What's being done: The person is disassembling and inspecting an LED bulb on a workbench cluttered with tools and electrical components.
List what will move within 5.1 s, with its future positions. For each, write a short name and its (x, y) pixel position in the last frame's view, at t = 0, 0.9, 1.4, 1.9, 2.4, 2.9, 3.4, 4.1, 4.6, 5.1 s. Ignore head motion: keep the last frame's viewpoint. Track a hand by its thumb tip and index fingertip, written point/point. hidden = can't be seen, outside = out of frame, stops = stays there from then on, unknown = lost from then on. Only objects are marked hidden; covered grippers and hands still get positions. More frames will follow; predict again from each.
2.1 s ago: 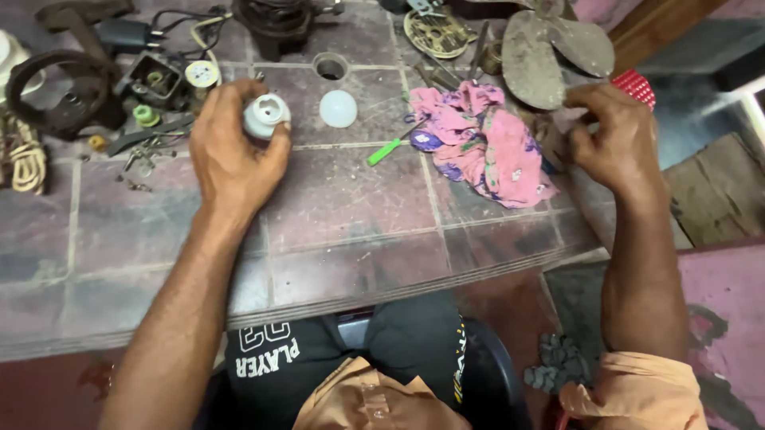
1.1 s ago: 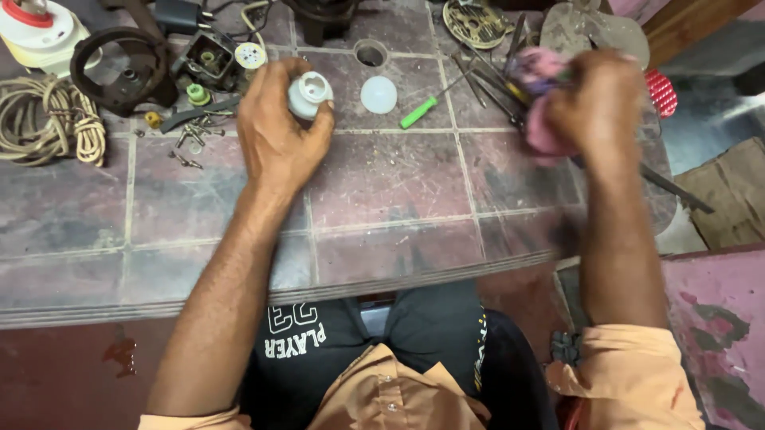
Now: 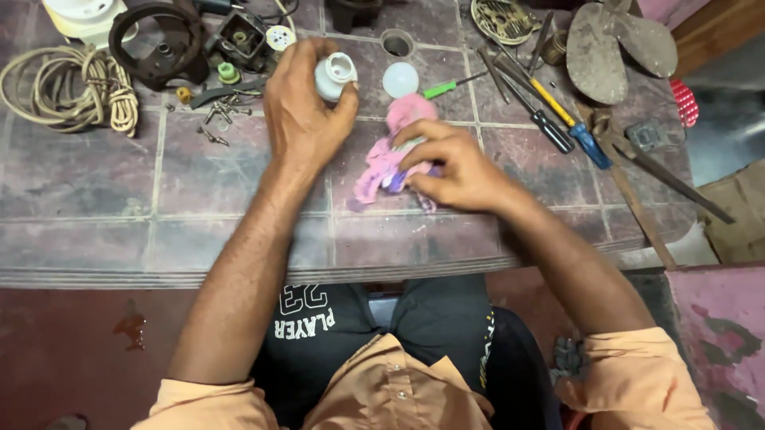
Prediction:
pink patterned cloth: (392, 158) (391, 186) (409, 191) (438, 193) (601, 215) (623, 264) (603, 291) (631, 254) (683, 278) (752, 290)
white plastic bulb housing: (336, 75) (323, 66) (331, 70) (340, 70) (348, 77) (357, 80) (353, 86) (350, 84) (356, 80) (345, 81)
left hand: (348, 84)/(328, 51) (336, 73)/(315, 42) (339, 77)/(324, 48) (341, 85)/(331, 54) (347, 94)/(339, 70) (353, 100)/(345, 76) (349, 103)/(341, 80) (357, 91)/(343, 66) (361, 90)/(349, 65) (357, 85)/(343, 59)
right hand: (414, 181)/(404, 172) (429, 211)/(410, 216) (442, 222)/(408, 194) (453, 235)/(442, 223) (621, 242)/(609, 235) (605, 271)/(619, 266) (621, 289)/(638, 287) (594, 260)/(604, 245) (694, 289)/(716, 291) outside

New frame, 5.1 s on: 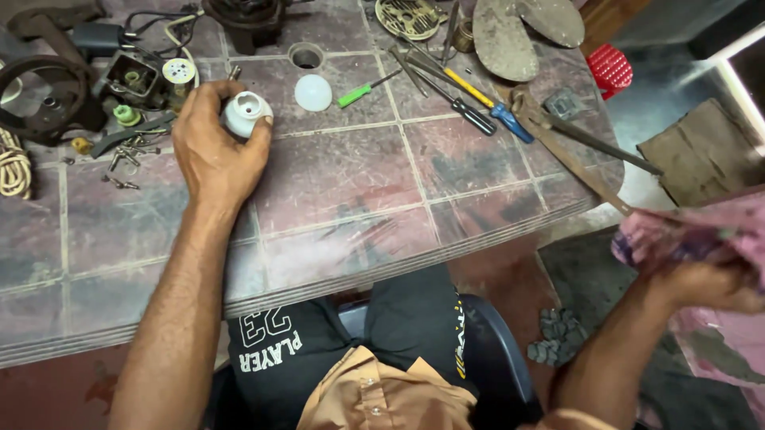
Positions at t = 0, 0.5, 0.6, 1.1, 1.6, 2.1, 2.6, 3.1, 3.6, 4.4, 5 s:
pink patterned cloth: (687, 236) (619, 183) (620, 234) (668, 219) (430, 198) (298, 162) (541, 166) (340, 148) (379, 153) stops
white plastic bulb housing: (246, 113) (254, 111) (263, 102) (258, 116) (279, 123) (240, 106) (247, 115) (256, 119) (278, 116) (309, 82) (308, 162)
green-handled screwdriver: (360, 92) (360, 92) (360, 92) (360, 92) (360, 92) (360, 92) (360, 92) (360, 92) (360, 92) (360, 92) (364, 110)
left hand: (260, 115)/(238, 93) (263, 117)/(243, 97) (268, 116)/(251, 93) (266, 139)/(252, 123) (285, 130)/(268, 111) (250, 110)/(224, 89) (263, 122)/(238, 94) (271, 135)/(245, 101) (283, 135)/(270, 101) (315, 106)/(297, 70) (313, 175)/(304, 150)
right hand: (739, 239)/(732, 245) (664, 190)/(663, 177) (666, 232)/(668, 220) (687, 238)/(724, 225) (407, 244)/(391, 209) (323, 197)/(297, 161) (555, 198)/(545, 168) (378, 151)/(370, 118) (323, 104)/(320, 85) (372, 74)/(369, 66) (381, 112)/(365, 97)

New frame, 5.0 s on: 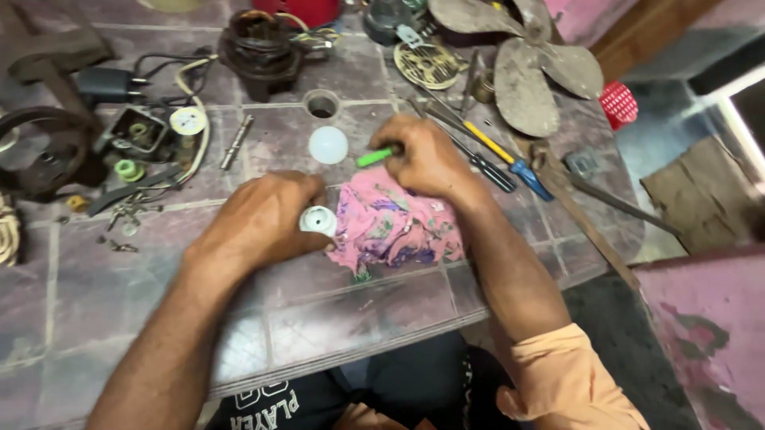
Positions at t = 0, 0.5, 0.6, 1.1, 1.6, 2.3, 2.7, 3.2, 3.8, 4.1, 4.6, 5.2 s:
white plastic bulb housing: (318, 222) (316, 205) (316, 203) (323, 216) (316, 223) stops
long rusty chisel: (449, 118) (449, 118) (449, 118) (449, 118) (449, 118) (449, 118) (449, 118) (453, 104) (488, 90) (450, 52) (413, 175) (424, 192)
thin pointed metal punch: (426, 120) (426, 120) (426, 120) (426, 120) (422, 98) (318, 162) (327, 170) (317, 162) (320, 182) (322, 177) (321, 181) (329, 194)
left hand: (322, 235)/(314, 207) (325, 223)/(312, 181) (323, 225)/(314, 177) (328, 237)/(316, 202) (338, 187)/(316, 160) (326, 182)/(315, 161) (330, 193)/(312, 176) (323, 186)/(305, 171) (323, 201)/(309, 187) (322, 202)/(307, 190) (322, 202)/(306, 192) (332, 214)/(315, 200)
right hand: (395, 163)/(379, 147) (470, 164)/(470, 149) (475, 147)/(471, 141) (445, 140)/(454, 129) (434, 124)/(431, 115) (467, 117)/(461, 108) (455, 113)/(451, 105) (452, 109)/(454, 96) (510, 75)/(519, 56) (420, 95)/(417, 81) (454, 219)/(440, 177) (456, 231)/(445, 190)

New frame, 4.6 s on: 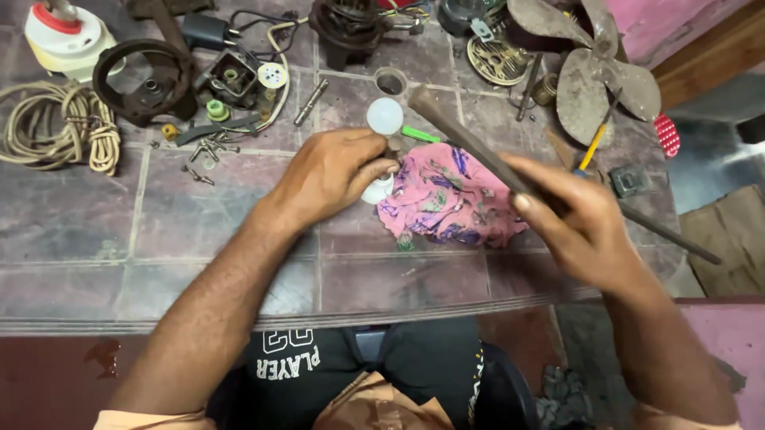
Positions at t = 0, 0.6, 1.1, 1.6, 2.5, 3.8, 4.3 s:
white plastic bulb housing: (378, 189) (378, 189) (378, 189) (381, 177) (339, 127) (457, 120) (447, 131)
long rusty chisel: (484, 155) (493, 172) (491, 149) (488, 115) (521, 135) stops
thin pointed metal punch: (393, 148) (399, 161) (386, 142) (388, 142) (305, 126) (349, 148) (360, 144)
left hand: (391, 167)/(378, 156) (399, 180)/(386, 165) (396, 167)/(381, 154) (383, 189)/(371, 148) (309, 104)/(319, 107) (341, 155)/(343, 143) (365, 154)/(358, 138)
right hand: (516, 202)/(510, 161) (516, 213)/(514, 173) (511, 205)/(513, 167) (506, 139)/(510, 126) (448, 184)/(443, 169) (493, 120)/(454, 114) (487, 116)/(444, 124)

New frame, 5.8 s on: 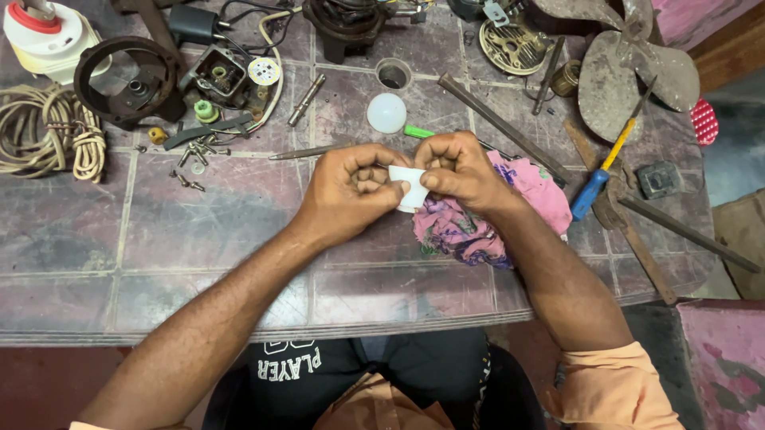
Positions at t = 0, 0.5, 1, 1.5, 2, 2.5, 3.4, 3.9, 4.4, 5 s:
white plastic bulb housing: (409, 188) (409, 186) (409, 161) (407, 161) (409, 157) (403, 170) (409, 179) (328, 96) (365, 140) (358, 145)
round silver bulb plate: (378, 178) (378, 178) (378, 178) (378, 178) (378, 178) (378, 178) (378, 178) (378, 178) (392, 180) (403, 181)
left hand: (402, 189)/(407, 176) (398, 194)/(406, 176) (399, 182)/(393, 147) (402, 180)/(390, 132) (407, 185)/(394, 120) (397, 168)/(392, 134) (395, 179)/(408, 170) (331, 120)/(329, 106) (359, 156)/(362, 138) (358, 154)/(357, 139)
right hand: (424, 179)/(420, 177) (418, 182)/(418, 176) (401, 190)/(426, 131) (401, 191)/(421, 138) (415, 176)/(411, 146) (429, 155)/(415, 164) (435, 158)/(415, 175) (393, 190)/(389, 152) (394, 207)/(384, 172) (399, 198)/(392, 170)

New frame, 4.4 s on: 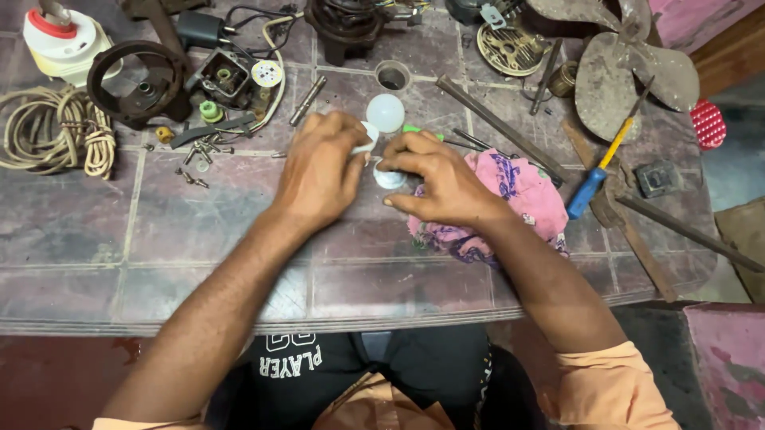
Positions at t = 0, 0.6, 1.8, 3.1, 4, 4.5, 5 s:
white plastic bulb housing: (365, 137) (358, 143) (405, 144) (411, 162) (411, 158) (398, 139) (398, 140)
round silver bulb plate: (390, 176) (403, 177) (434, 150) (437, 156) (439, 155) stops
left hand: (359, 153)/(362, 135) (358, 152)/(357, 137) (392, 174)/(389, 136) (402, 185)/(414, 159) (401, 184)/(411, 154) (392, 173)/(409, 142) (396, 174)/(405, 146)
right hand: (393, 203)/(383, 169) (398, 194)/(390, 167) (410, 151)/(410, 123) (406, 160)/(414, 149) (411, 154)/(418, 145) (419, 151)/(405, 123) (421, 152)/(406, 123)

